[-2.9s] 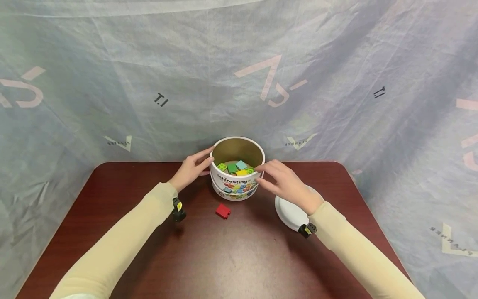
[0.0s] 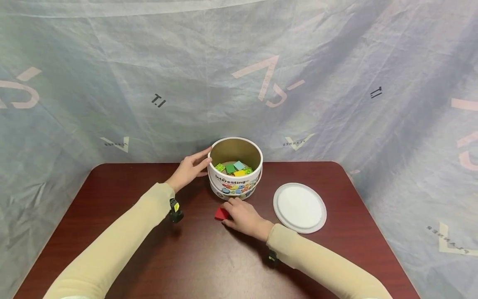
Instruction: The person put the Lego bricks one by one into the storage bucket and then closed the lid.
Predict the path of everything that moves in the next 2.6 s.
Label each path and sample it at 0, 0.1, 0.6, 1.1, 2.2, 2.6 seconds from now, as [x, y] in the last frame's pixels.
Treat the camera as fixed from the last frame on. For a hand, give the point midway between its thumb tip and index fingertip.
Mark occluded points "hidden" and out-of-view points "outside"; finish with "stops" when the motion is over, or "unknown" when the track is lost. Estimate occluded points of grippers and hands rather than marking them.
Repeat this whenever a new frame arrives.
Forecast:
red Lego brick: [222, 214] [223, 215] [228, 205] [235, 176] [244, 158] [247, 166]
right hand: [223, 217] [225, 218] [229, 207] [237, 177] [245, 159] [253, 154]

